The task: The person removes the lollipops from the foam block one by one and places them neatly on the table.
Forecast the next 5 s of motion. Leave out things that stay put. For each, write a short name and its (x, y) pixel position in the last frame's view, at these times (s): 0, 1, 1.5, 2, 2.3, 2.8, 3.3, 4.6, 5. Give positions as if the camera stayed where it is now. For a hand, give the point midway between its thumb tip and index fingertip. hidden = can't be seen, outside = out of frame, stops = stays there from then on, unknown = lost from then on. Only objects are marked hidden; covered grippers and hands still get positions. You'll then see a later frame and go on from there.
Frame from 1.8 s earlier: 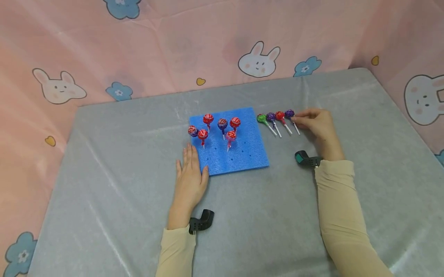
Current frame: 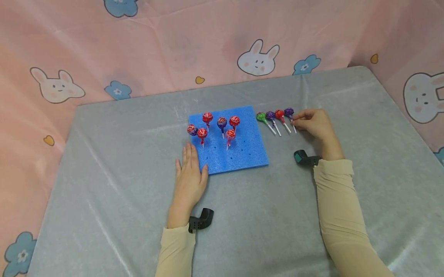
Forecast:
pink lollipop: (230, 135) (230, 135) (230, 135) (230, 135) (230, 135) (230, 137) (230, 138) (234, 132) (238, 129)
right hand: (298, 121) (287, 106) (264, 118) (248, 130) (242, 135) (237, 140) (235, 146) (237, 142) (240, 138)

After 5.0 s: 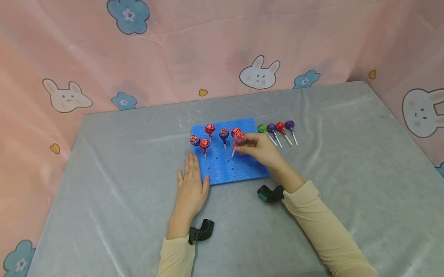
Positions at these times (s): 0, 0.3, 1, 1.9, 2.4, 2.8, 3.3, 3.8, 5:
pink lollipop: (239, 138) (245, 135) (258, 126) (292, 114) (301, 115) (302, 120) (301, 122) stops
right hand: (242, 148) (247, 144) (257, 135) (290, 124) (304, 125) (307, 129) (305, 131) (305, 132) (308, 126)

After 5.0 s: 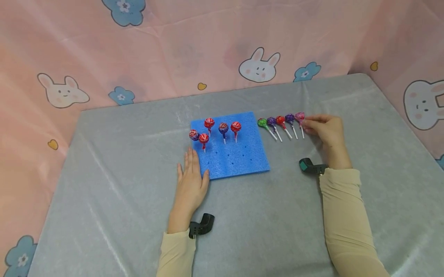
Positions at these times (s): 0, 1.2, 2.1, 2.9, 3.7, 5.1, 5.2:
red lollipop: (236, 128) (236, 128) (237, 127) (236, 127) (237, 126) (241, 120) (243, 119)
right hand: (308, 120) (252, 123) (242, 133) (242, 138) (241, 136) (244, 130) (246, 130)

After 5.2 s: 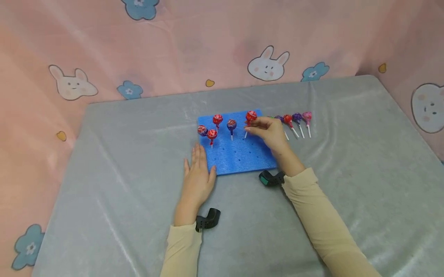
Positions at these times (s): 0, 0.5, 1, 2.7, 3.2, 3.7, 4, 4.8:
red lollipop: (251, 117) (268, 125) (278, 136) (280, 140) stops
right hand: (253, 128) (270, 136) (284, 146) (289, 150) (291, 149) (291, 146) (287, 141) (254, 128)

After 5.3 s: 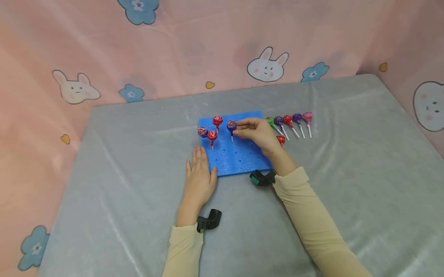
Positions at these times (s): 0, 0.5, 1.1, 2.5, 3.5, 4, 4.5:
purple lollipop: (232, 126) (231, 126) (232, 126) (237, 121) (257, 111) (275, 115) (292, 127)
right hand: (242, 129) (238, 132) (237, 135) (240, 130) (258, 123) (281, 128) (297, 138)

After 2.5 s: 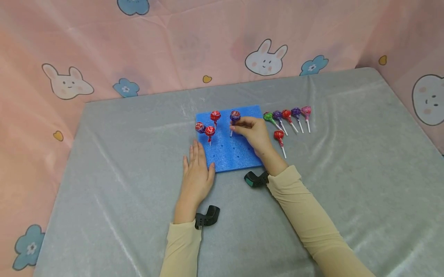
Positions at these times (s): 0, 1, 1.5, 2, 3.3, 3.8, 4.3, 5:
purple lollipop: (235, 117) (255, 106) (274, 110) (291, 122) (291, 132) stops
right hand: (238, 126) (257, 118) (280, 123) (296, 134) (297, 143) (300, 143) (301, 135) (275, 128)

